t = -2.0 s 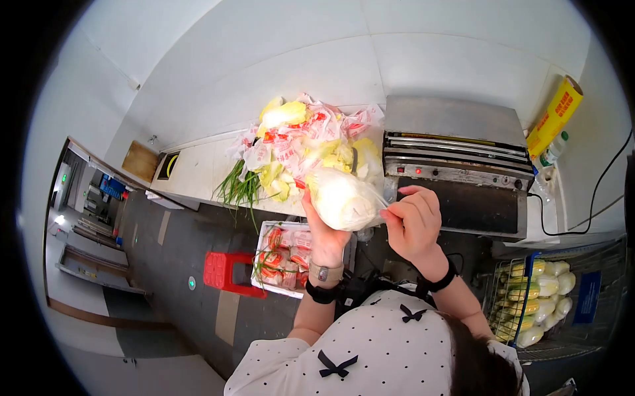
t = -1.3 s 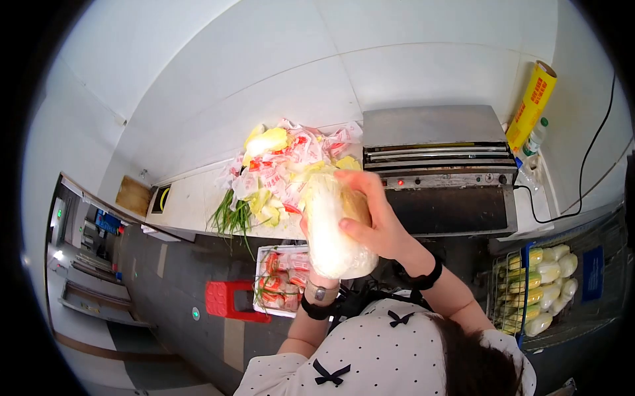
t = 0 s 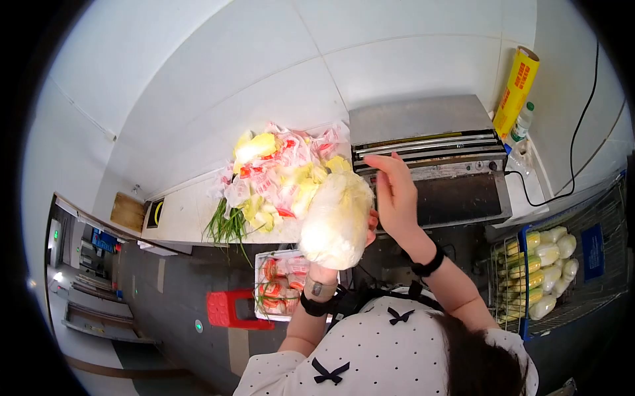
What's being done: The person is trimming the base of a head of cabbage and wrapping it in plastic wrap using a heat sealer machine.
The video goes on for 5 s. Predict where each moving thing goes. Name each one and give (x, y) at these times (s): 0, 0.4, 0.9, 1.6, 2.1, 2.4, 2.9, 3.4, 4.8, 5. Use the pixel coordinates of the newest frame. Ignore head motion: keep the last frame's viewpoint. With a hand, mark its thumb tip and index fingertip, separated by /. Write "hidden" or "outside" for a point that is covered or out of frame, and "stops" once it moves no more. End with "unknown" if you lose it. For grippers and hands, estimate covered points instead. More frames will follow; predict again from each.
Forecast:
film-wrapped napa cabbage: (336, 219) (322, 219) (328, 239) (280, 243) (398, 243) (487, 268) (581, 286) (573, 231) hidden hidden
left hand: (316, 206)/(349, 193) (311, 215)/(348, 208) (300, 219)/(337, 211) (266, 221)/(309, 211) (352, 230)/(369, 208) (417, 237)/(430, 226) (499, 217)/(497, 214) (533, 210)/(526, 210) (318, 208)/(334, 233) (240, 256)/(243, 250)
right hand: (380, 176)/(370, 161) (315, 308)/(290, 262) (332, 224)/(343, 187) (331, 280)/(319, 263) (390, 278)/(415, 244) (491, 295)/(492, 269) (587, 285)/(577, 289) (575, 230)/(571, 244) (456, 295)/(461, 286) (419, 278)/(425, 267)

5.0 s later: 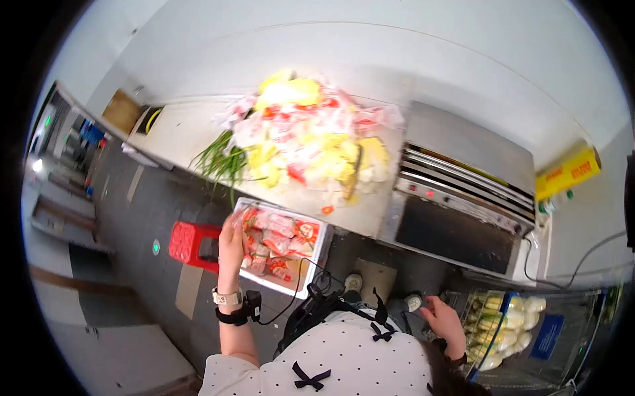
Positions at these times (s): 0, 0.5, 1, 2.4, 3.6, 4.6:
yellow-white napa cabbage: hidden (270, 240) (270, 240) (264, 245) (156, 294) (208, 284)
red-and-white printed wrapper: hidden (270, 240) (270, 240) (264, 245) (157, 294) (208, 287)
left hand: (239, 223)/(243, 214) (252, 274)/(247, 271) (276, 314)/(274, 311) (270, 299)/(270, 298) (163, 313)/(180, 288) (245, 309)/(175, 295)
right hand: (422, 310)/(429, 299) (357, 301)/(363, 290) (299, 263)/(304, 260) (274, 252)/(263, 235) (169, 301)/(157, 260) (234, 323)/(218, 232)

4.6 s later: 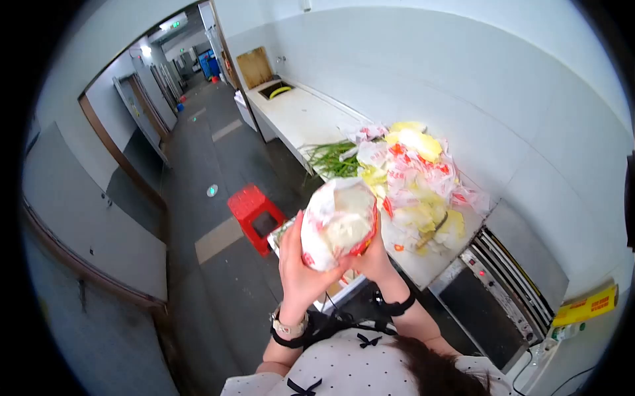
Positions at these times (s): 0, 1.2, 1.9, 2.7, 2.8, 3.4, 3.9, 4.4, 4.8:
yellow-white napa cabbage: (339, 224) (417, 252) (429, 236) (441, 242) (449, 240) (442, 245) (417, 240) (377, 221) (367, 215)
red-and-white printed wrapper: (337, 226) (411, 250) (422, 235) (421, 245) (423, 241) (436, 245) (418, 238) (386, 215) (381, 209)
left hand: (345, 259)/(300, 215) (383, 247)/(383, 239) (399, 258)/(377, 216) (358, 225)/(358, 225) (355, 225)/(345, 216) (425, 263)/(419, 222) (413, 273)/(392, 219) (368, 240)/(346, 204) (324, 206)/(339, 205)
right hand: (335, 262)/(362, 198) (432, 254)/(445, 228) (454, 239)/(447, 225) (475, 244)/(453, 228) (481, 244)/(456, 226) (474, 245)/(455, 225) (437, 246)/(445, 223) (395, 216)/(403, 190) (378, 214)/(386, 188)

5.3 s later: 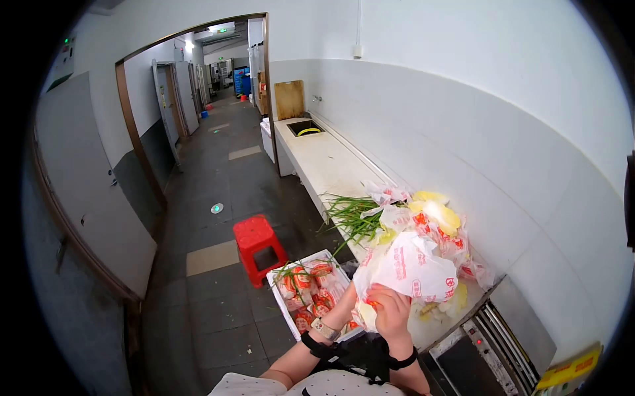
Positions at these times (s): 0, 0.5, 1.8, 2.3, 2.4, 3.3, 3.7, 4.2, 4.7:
yellow-white napa cabbage: (385, 284) (382, 300) (346, 257) (344, 257) (346, 259) (338, 263) (302, 249) (290, 259) (326, 254)
red-and-white printed wrapper: (409, 272) (406, 285) (341, 316) (338, 324) (341, 326) (372, 341) (387, 323) (424, 175) (431, 201)
left hand: (359, 269)/(376, 270) (363, 274)/(378, 281) (315, 263)/(333, 258) (304, 266)/(326, 256) (306, 266)/(328, 256) (303, 259)/(327, 248) (267, 246)/(292, 225) (259, 262)/(281, 249) (301, 254)/(317, 246)
right hand: (374, 300)/(373, 296) (421, 292)/(405, 300) (379, 342)/(376, 335) (396, 330)/(388, 325) (401, 331)/(392, 327) (411, 334)/(402, 337) (431, 297)/(421, 296) (416, 181)/(426, 163) (379, 250)/(365, 241)

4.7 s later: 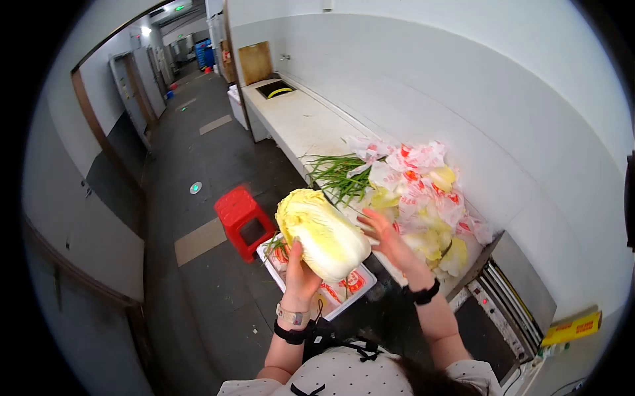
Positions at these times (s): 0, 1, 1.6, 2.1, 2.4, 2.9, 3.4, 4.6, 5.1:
yellow-white napa cabbage: (322, 235) (442, 262) (411, 236) (404, 240) (395, 240) (374, 227) (333, 221) hidden (337, 231)
pale yellow cabbage leaf: hidden hidden hidden (398, 234) (400, 246) (445, 270) (382, 281) hidden (386, 208)
pale yellow cabbage leaf: hidden hidden hidden hidden hidden hidden hidden (401, 259) (380, 323)
left hand: (294, 241)/(310, 225) (401, 284)/(411, 255) (386, 256)/(400, 237) (389, 276)/(394, 241) (394, 273)/(389, 238) (350, 239)/(371, 221) (319, 225)/(359, 218) unknown
right hand: (385, 225)/(364, 212) (454, 289)/(427, 264) (394, 312)/(474, 282) (417, 278)/(444, 258) (417, 283)/(443, 266) (441, 278)/(455, 262) (389, 281)/(393, 270) (405, 266)/(425, 246) (402, 349)/(384, 344)

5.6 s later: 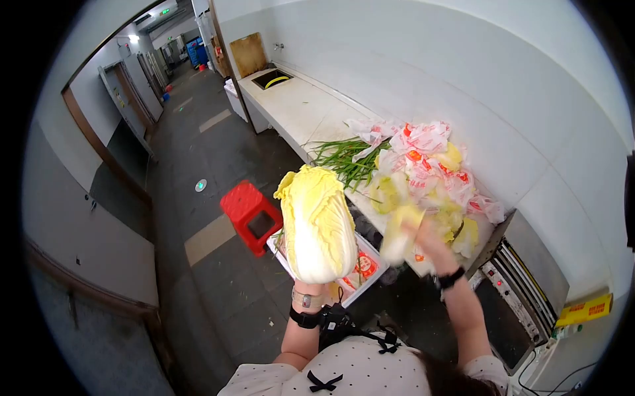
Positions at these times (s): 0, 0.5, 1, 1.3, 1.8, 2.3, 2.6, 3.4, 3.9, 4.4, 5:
yellow-white napa cabbage: (351, 222) (358, 223) (364, 223) (391, 229) (398, 228) (369, 228) (377, 226) (360, 225) (320, 220) (335, 215) (387, 221)
pale yellow cabbage leaf: (401, 233) (388, 130) stops
pale yellow cabbage leaf: hidden hidden hidden hidden hidden hidden (397, 234) (384, 325) (380, 276) (410, 156) (410, 156)
right hand: (403, 224)/(403, 212) (426, 201)/(435, 189) (395, 265)/(387, 225) (427, 281)/(391, 240) (387, 286)/(448, 241) (392, 299)/(447, 251) (381, 265)/(420, 219) (388, 314)/(390, 295) (390, 283)/(390, 270) (421, 199)/(427, 175) (380, 266)/(425, 229)

